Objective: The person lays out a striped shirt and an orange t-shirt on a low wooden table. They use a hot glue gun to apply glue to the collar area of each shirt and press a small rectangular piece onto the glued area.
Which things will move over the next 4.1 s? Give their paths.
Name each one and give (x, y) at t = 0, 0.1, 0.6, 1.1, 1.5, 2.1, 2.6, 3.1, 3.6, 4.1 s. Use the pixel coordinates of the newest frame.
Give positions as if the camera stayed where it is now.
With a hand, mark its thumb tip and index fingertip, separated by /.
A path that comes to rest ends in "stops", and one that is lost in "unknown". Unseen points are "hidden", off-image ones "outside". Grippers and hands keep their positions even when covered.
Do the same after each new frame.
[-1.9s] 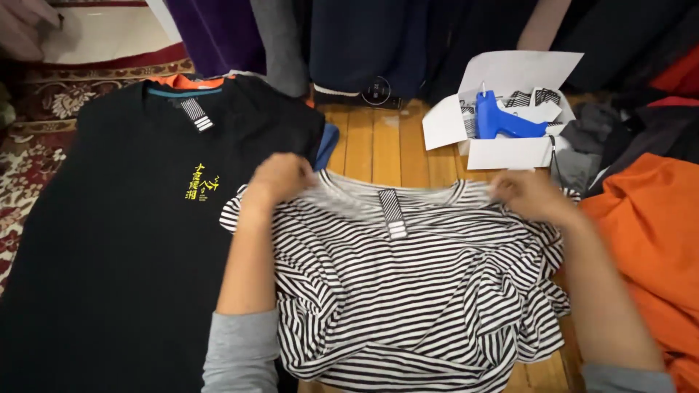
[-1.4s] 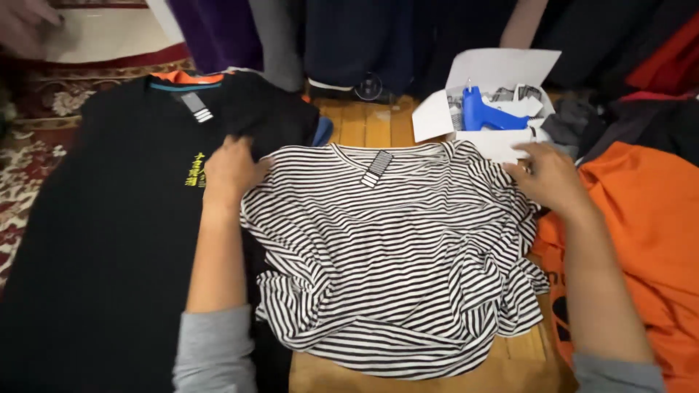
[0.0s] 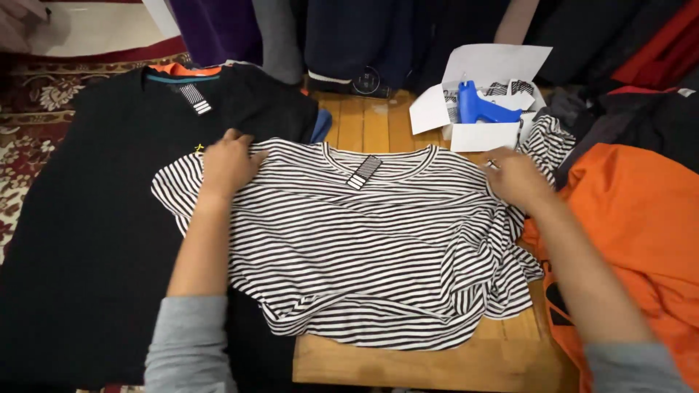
black-and-white striped long-sleeve shirt: (366, 246) (367, 247) (373, 228) (369, 230) (371, 227) (357, 225) (357, 220) (351, 209) (358, 211) (360, 213)
left hand: (263, 155)/(251, 142) (269, 153)/(260, 146) (261, 126)/(246, 96) (203, 234)/(170, 218) (173, 200)/(166, 199) (149, 203)/(148, 196) (174, 229)/(182, 229) (187, 215)/(189, 215) (151, 218)/(154, 207) (218, 271)/(224, 275)
right hand: (489, 169)/(483, 160) (461, 172)/(464, 155) (463, 127)/(467, 97) (520, 232)/(537, 207) (563, 212)/(567, 209) (518, 232)/(513, 232) (544, 219)/(543, 214) (531, 184)/(532, 174) (557, 167)/(560, 168) (519, 219)/(536, 234)

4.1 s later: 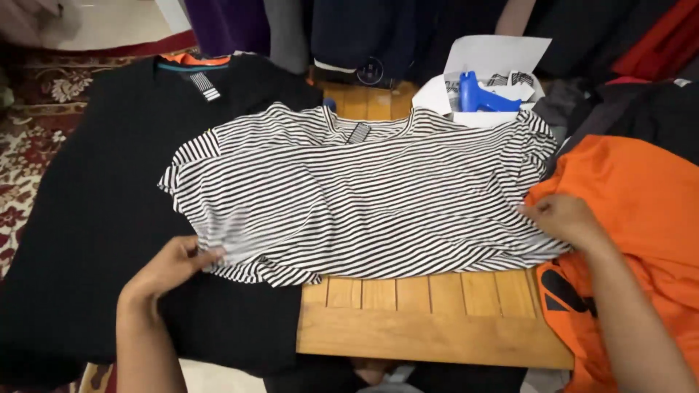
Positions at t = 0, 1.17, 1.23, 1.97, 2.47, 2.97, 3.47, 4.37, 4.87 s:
black-and-white striped long-sleeve shirt: (360, 202) (357, 209) (358, 212) (374, 265) (372, 256) (376, 253) (359, 240) (335, 220) (317, 218)
left hand: (223, 253)/(229, 258) (56, 245)/(74, 239) (37, 257)/(53, 251) (219, 178)/(197, 163) (225, 153)/(218, 155) (244, 226)/(201, 206) (163, 159)/(165, 136) (197, 150)/(154, 160) (165, 144)/(165, 138)
right hand: (515, 207)/(532, 222) (602, 272)/(630, 268) (587, 278)/(613, 279) (512, 190)/(537, 177) (480, 164)/(491, 169) (488, 223)/(492, 173) (457, 169)/(469, 157) (413, 168)/(428, 157) (411, 183)/(412, 164)

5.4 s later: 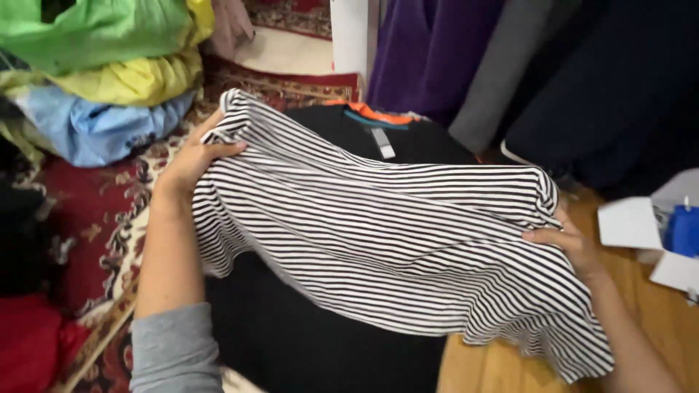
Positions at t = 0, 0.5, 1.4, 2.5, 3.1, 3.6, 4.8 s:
black-and-white striped long-sleeve shirt: (382, 240) (362, 231) (369, 204) (363, 211) (352, 231) (331, 271) (341, 254)
left hand: (242, 146)/(234, 106) (278, 132)/(267, 140) (271, 85)/(273, 77) (245, 205)/(224, 220) (160, 221)/(178, 220) (99, 281)/(104, 274) (497, 258)/(478, 233)
right hand: (529, 235)/(529, 197) (471, 171)/(465, 172) (486, 130)/(476, 115) (419, 302)/(411, 274) (394, 350)/(395, 321) outside/(392, 383) (501, 232)/(515, 225)

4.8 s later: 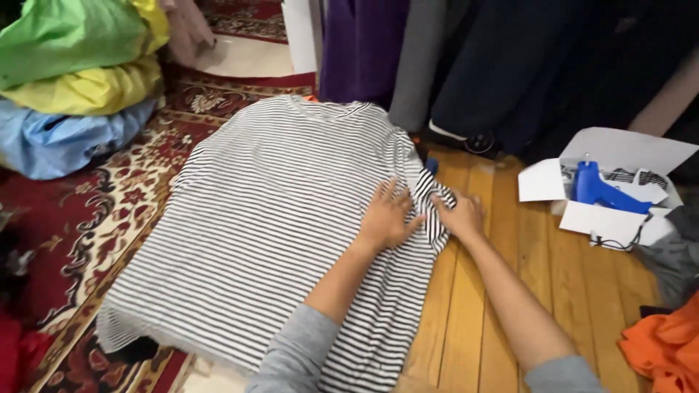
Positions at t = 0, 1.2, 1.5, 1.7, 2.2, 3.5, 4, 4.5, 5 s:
black-and-white striped long-sleeve shirt: (289, 229) (304, 228) (313, 230) (312, 234) (328, 233) (304, 228) stops
left hand: (424, 217)/(411, 199) (503, 271)/(532, 244) (513, 282)/(547, 268) (516, 290)/(546, 286) (568, 289)/(569, 272) (213, 128)/(228, 140) (245, 168)/(247, 156) (233, 158)/(231, 165) (224, 147)/(236, 135)
right hand: (434, 198)/(447, 192) outside outside outside outside (412, 160)/(413, 156) (397, 174)/(402, 169) (405, 168)/(410, 170) (423, 158)/(423, 152)

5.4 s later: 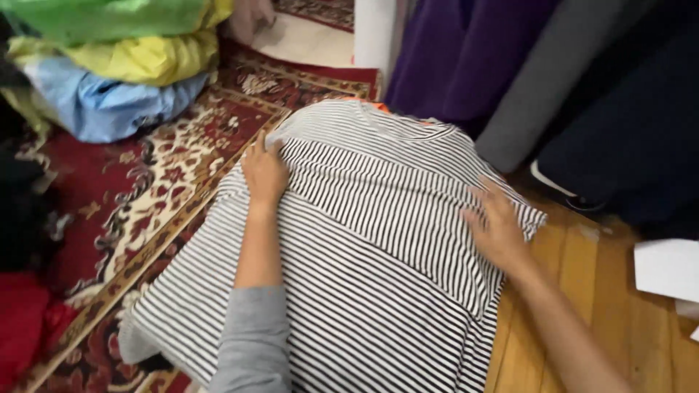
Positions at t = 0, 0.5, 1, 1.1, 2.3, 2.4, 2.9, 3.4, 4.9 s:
black-and-white striped long-sleeve shirt: (349, 257) (341, 263) (351, 255) (352, 254) (353, 253) (352, 253) (351, 254) (353, 256) (329, 236)
left hand: (277, 159)/(281, 147) (236, 179)/(230, 199) (229, 172)/(230, 172) (226, 170)/(228, 169) (218, 147)/(205, 136) (219, 145)/(200, 135) (242, 174)/(241, 159) (209, 173)/(213, 164) (317, 200)/(320, 199)
right hand: (463, 215)/(467, 193) (333, 207)/(333, 190) (292, 178)/(293, 164) (294, 177)/(294, 163) (294, 170)/(297, 163) (294, 170)/(297, 163) (294, 172)/(297, 166) (296, 167)/(299, 166) (246, 184)/(258, 163)

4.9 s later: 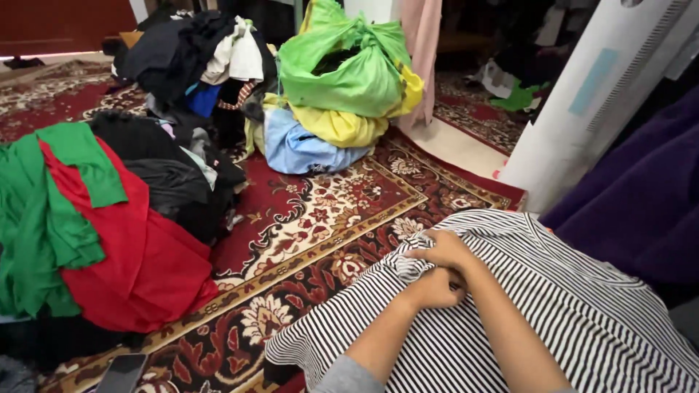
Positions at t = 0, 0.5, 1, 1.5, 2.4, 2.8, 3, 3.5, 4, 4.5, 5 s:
black-and-white striped long-sleeve shirt: (470, 333) (475, 351) (469, 373) (483, 378) (475, 365) (482, 368) (480, 381) outside outside outside (474, 373)
left hand: (469, 292)/(468, 291) (434, 267)/(449, 258) (438, 281)/(443, 275) (478, 271)/(487, 261) (479, 223)/(477, 220) (468, 258)/(454, 241) (397, 276)/(378, 265) (291, 322)/(284, 343) outside outside outside
right hand: (412, 249)/(422, 235) (574, 245)/(573, 238) (570, 348)/(572, 339) outside outside outside/(590, 377) outside/(596, 384) outside outside outside outside

